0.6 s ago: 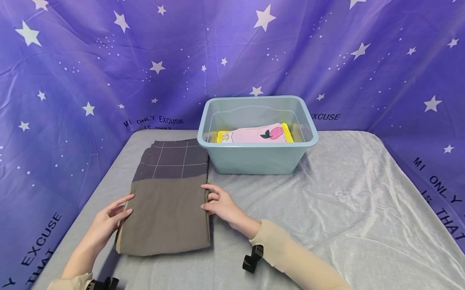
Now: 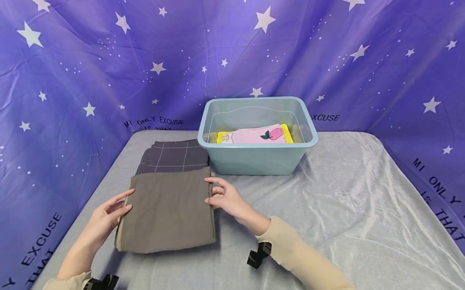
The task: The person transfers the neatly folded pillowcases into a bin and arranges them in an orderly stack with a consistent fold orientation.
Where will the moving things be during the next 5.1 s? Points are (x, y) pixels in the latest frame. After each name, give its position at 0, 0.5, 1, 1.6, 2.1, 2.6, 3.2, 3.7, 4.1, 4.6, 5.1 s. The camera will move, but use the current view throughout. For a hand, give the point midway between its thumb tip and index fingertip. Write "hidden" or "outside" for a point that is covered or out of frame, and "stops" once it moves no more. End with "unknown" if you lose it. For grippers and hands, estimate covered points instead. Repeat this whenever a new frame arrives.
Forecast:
folded brown pillowcase: (169, 209) (171, 205) (175, 200) (181, 191) (191, 182) (207, 173) (223, 162) (236, 154) (243, 147) (249, 139) (253, 129)
left hand: (134, 199) (135, 195) (136, 189) (140, 179) (149, 168) (165, 158) (184, 145) (197, 137) (205, 130) (213, 122) (218, 113)
right hand: (207, 191) (211, 185) (216, 178) (225, 168) (238, 159) (254, 152) (272, 143) (281, 136) (287, 128) (292, 121) (297, 112)

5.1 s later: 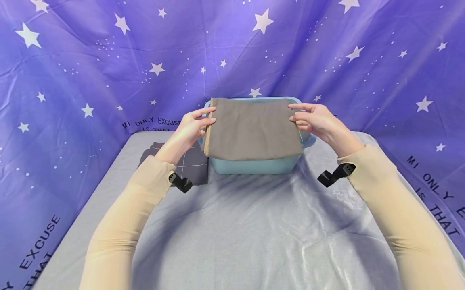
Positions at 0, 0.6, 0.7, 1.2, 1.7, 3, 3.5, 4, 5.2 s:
folded brown pillowcase: (253, 129) (256, 122) (256, 121) (256, 117) (256, 118) (250, 135) stops
left hand: (218, 113) (224, 106) (224, 104) (225, 101) (226, 104) (215, 108) (207, 110) (197, 118) (176, 146)
right hand: (295, 112) (297, 105) (297, 104) (293, 102) (292, 103) (284, 109) (273, 114) (264, 121) (237, 155)

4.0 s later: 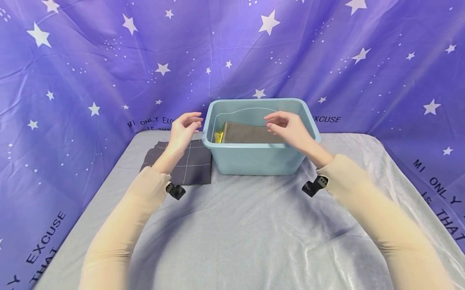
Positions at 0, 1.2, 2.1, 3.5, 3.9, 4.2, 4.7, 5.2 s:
left hand: (202, 118) (181, 145) (170, 159) (151, 163) (148, 162) (147, 162) (150, 163) (149, 166)
right hand: (269, 122) (242, 155) (222, 174) (213, 174) (210, 173) (209, 171) stops

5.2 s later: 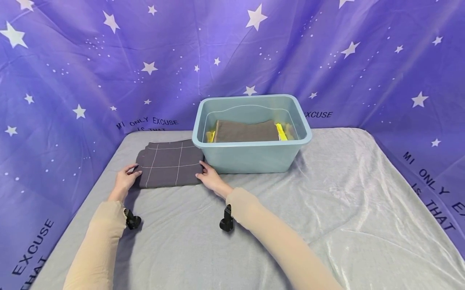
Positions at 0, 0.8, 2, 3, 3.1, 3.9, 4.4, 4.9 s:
folded dark gray checked pillowcase: (170, 164) (170, 164) (169, 165) (161, 168) (160, 167) (149, 165) (147, 159) (155, 150)
left hand: (139, 168) (142, 168) (146, 167) (137, 165) (135, 165) (118, 166) (113, 161) (120, 152)
right hand: (201, 168) (201, 171) (201, 170) (195, 170) (194, 169) (187, 166) (188, 159) (199, 150)

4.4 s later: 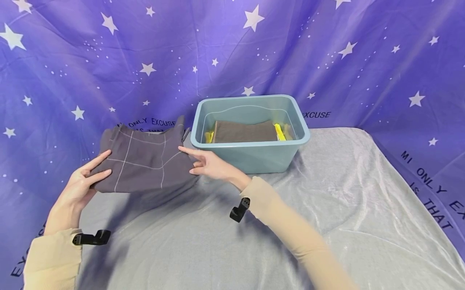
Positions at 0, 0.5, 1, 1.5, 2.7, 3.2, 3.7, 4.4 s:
folded dark gray checked pillowcase: (145, 160) (154, 150) (172, 139) (196, 131) (239, 119) (246, 115) (249, 115) (250, 118)
left hand: (111, 162) (118, 152) (138, 140) (163, 130) (208, 115) (218, 110) (223, 110) (225, 114)
right hand: (186, 160) (197, 150) (217, 142) (241, 134) (283, 123) (290, 116) stops

